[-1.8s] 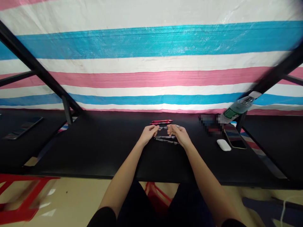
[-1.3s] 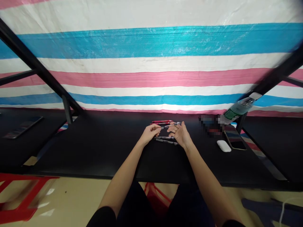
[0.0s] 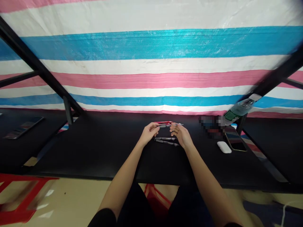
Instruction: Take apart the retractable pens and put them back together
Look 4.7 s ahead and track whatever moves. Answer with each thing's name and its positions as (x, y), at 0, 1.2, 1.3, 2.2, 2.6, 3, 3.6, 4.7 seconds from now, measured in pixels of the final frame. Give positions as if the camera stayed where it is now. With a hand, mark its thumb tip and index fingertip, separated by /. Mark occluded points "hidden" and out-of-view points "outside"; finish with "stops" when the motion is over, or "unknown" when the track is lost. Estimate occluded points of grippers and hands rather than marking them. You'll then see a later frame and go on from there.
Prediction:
grey retractable pen: (169, 125) (170, 126) (170, 126) (187, 128) (186, 129) (185, 129) (174, 137) (164, 127)
left hand: (160, 127)/(159, 127) (161, 128)/(160, 129) (161, 128)/(160, 130) (158, 127)/(159, 129) (157, 127)/(159, 130) (157, 127)/(159, 130) (163, 130)/(165, 132) (155, 130)/(156, 132)
right hand: (177, 124)/(172, 124) (177, 124)/(173, 124) (177, 124)/(173, 124) (206, 122)/(196, 131) (204, 122)/(197, 133) (200, 121)/(196, 133) (182, 122)/(173, 128) (174, 128)/(172, 129)

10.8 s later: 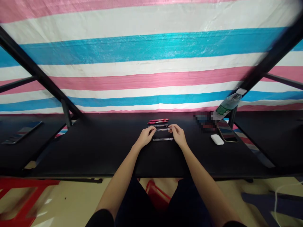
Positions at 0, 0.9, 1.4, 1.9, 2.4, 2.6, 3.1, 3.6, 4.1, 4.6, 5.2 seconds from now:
grey retractable pen: (162, 129) (162, 128) (161, 129) (162, 128) (154, 128) (154, 128) (153, 128) (152, 128) (151, 126) stops
thin pen ink refill: hidden hidden hidden hidden (160, 130) (160, 130) (159, 130) (166, 132) stops
left hand: (155, 130)/(157, 131) (154, 129)/(154, 129) (154, 129)/(153, 131) (155, 129)/(154, 129) (151, 127)/(151, 128) (151, 126)/(151, 128) (151, 126)/(150, 127) (150, 126)/(151, 127) (150, 125)/(148, 126) (150, 126)/(150, 124) (150, 126)/(150, 124)
right hand: (171, 126)/(169, 128) (171, 126)/(169, 126) (171, 127)/(169, 127) (172, 126)/(170, 126) (177, 124)/(176, 125) (177, 124)/(175, 125) (176, 125)/(175, 126) (176, 125)/(175, 126) (178, 124)/(177, 125) (177, 125)/(176, 122) (176, 124)/(173, 122)

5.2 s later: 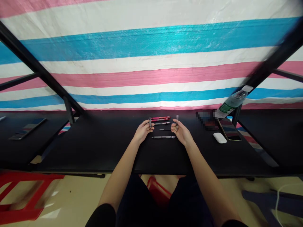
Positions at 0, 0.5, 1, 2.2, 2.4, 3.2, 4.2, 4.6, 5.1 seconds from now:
grey retractable pen: (150, 123) (152, 123) (152, 123) (151, 124) (151, 124) (151, 124) (156, 123) (156, 123) (158, 125)
thin pen ink refill: (168, 130) (168, 130) (168, 130) (168, 130) (168, 130) (167, 129) (166, 124) stops
left hand: (151, 124)/(151, 121) (153, 125)/(152, 122) (152, 124)/(153, 122) (151, 123)/(154, 123) (151, 124)/(154, 123) (152, 124)/(154, 123) (155, 126)/(154, 124) (155, 126)/(154, 124) (156, 126)/(156, 124)
right hand: (178, 121)/(174, 120) (176, 122)/(173, 120) (176, 123)/(174, 119) (179, 127)/(178, 126) (179, 128)/(178, 127) (172, 130)/(172, 130) (171, 126)/(170, 127) (170, 126)/(170, 127) (175, 124)/(172, 123)

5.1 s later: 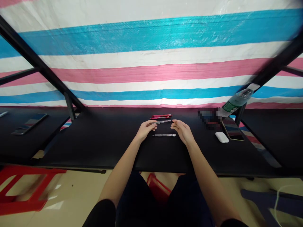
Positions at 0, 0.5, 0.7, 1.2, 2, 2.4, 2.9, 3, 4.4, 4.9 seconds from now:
grey retractable pen: (159, 122) (156, 120) (156, 120) (156, 121) (157, 122) (158, 124) (164, 123) stops
clear pen barrel: hidden hidden (179, 124) (179, 123) (173, 122) (173, 123) hidden hidden hidden hidden
thin pen ink refill: (167, 121) (163, 116) (163, 116) (163, 117) (164, 122) hidden hidden hidden hidden hidden
left hand: (157, 124)/(158, 122) (155, 123)/(154, 122) (155, 123)/(153, 122) (155, 123)/(154, 123) (156, 123)/(155, 124) (155, 120)/(155, 127) (154, 119)/(153, 127) (155, 120)/(153, 127) (157, 122)/(156, 126) (157, 122)/(157, 127)
right hand: (177, 122)/(173, 121) (177, 122)/(174, 120) (180, 124)/(178, 121) (179, 124)/(179, 125) (176, 122)/(174, 121) (176, 122)/(176, 122) (175, 122)/(171, 122) (175, 122)/(171, 122) (178, 121)/(174, 121) (178, 121)/(173, 121)

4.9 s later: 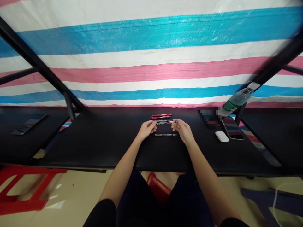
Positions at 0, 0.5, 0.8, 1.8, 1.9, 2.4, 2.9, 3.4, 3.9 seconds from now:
grey retractable pen: (165, 123) (166, 123) (166, 123) (172, 122) (176, 122) (185, 124) (183, 126) (176, 126) (169, 127)
left hand: (157, 122)/(156, 126) (158, 124)/(157, 127) (159, 125)/(158, 126) (160, 125)/(159, 126) (158, 123)/(159, 126) (157, 122)/(158, 126) (157, 123)/(158, 126) (156, 124)/(158, 127) (161, 128)/(161, 128)
right hand: (178, 120)/(173, 121) (177, 120)/(173, 121) (177, 120)/(173, 121) (179, 119)/(176, 121) (183, 118)/(181, 120) (204, 119)/(196, 129) (199, 117)/(195, 129) (187, 117)/(182, 122) (177, 119)/(172, 124)

